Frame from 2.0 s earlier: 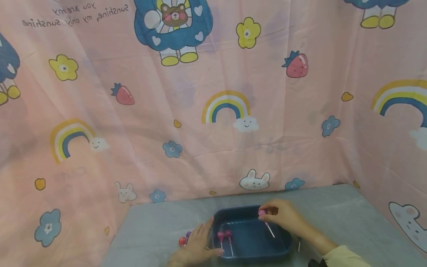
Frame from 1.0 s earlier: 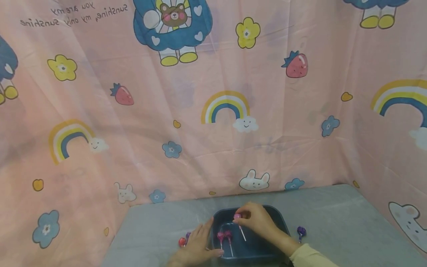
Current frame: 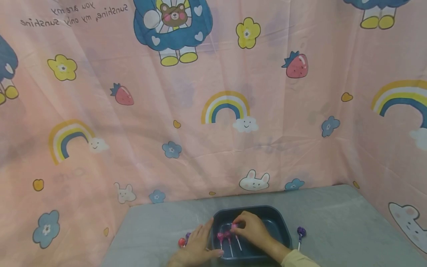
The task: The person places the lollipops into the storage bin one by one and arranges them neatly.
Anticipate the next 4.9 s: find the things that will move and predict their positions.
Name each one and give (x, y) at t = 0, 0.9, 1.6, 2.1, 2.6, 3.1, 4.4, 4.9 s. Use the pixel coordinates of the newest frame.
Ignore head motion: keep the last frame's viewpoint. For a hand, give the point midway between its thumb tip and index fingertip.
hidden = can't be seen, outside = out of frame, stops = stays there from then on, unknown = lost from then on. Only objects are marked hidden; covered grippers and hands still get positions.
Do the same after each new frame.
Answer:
right hand: (238, 225) (238, 230) (239, 233) (239, 233) (240, 233) (240, 233) (240, 228) (251, 224)

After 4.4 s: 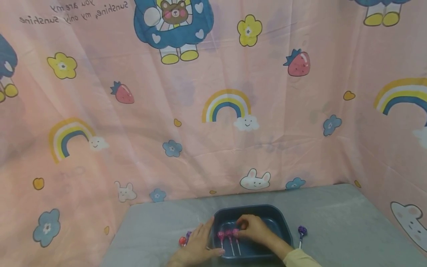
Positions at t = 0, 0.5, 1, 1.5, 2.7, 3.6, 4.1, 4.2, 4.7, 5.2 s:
purple lollipop: (302, 234) (302, 234) (302, 234) (302, 234) (302, 234) (302, 234) (302, 232) (302, 231) (300, 220) (291, 213)
right hand: (241, 228) (252, 223) (277, 219) (286, 222) (288, 223) (304, 225) (304, 228) (304, 227) (303, 215) (295, 208)

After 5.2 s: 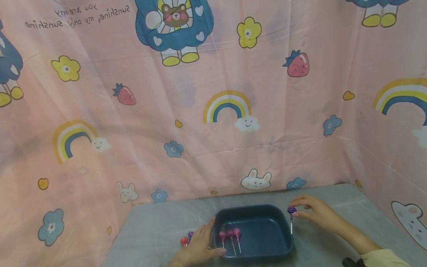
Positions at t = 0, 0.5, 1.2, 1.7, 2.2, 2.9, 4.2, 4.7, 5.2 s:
purple lollipop: (292, 212) (280, 211) (269, 211) (258, 212) (247, 214) (241, 225) (244, 232) stops
right hand: (295, 208) (283, 208) (272, 208) (262, 209) (251, 212) (246, 222) (248, 228) stops

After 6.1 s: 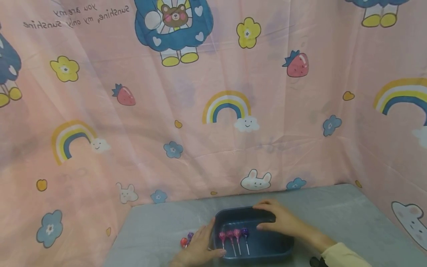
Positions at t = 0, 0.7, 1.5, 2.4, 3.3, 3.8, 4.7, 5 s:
right hand: (260, 215) (287, 221) stops

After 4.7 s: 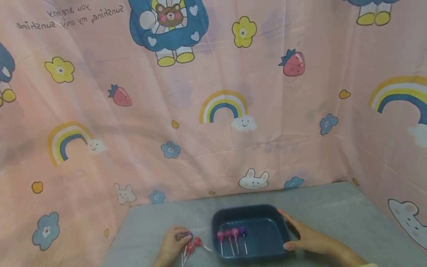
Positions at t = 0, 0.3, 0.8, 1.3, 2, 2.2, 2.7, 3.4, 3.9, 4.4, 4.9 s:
purple lollipop: (189, 237) (189, 236) (191, 229) (199, 222) (215, 216) (221, 214) (232, 214) (244, 217) (248, 223) (250, 224) (251, 227)
left hand: (198, 233) (197, 231) (199, 224) (206, 217) (222, 210) (228, 210) (240, 210) (251, 213) (254, 216) (256, 219) (257, 222)

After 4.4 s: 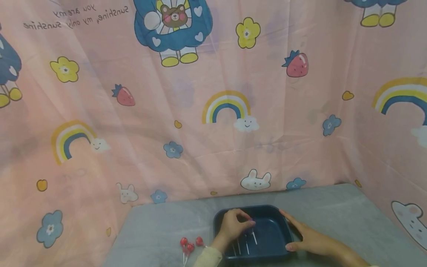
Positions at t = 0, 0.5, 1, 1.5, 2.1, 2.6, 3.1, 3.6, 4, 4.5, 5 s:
left hand: (258, 219) (259, 222) (259, 227) (260, 227) (260, 228) (260, 229) (260, 229) (260, 229) (260, 228) (259, 220) (245, 215)

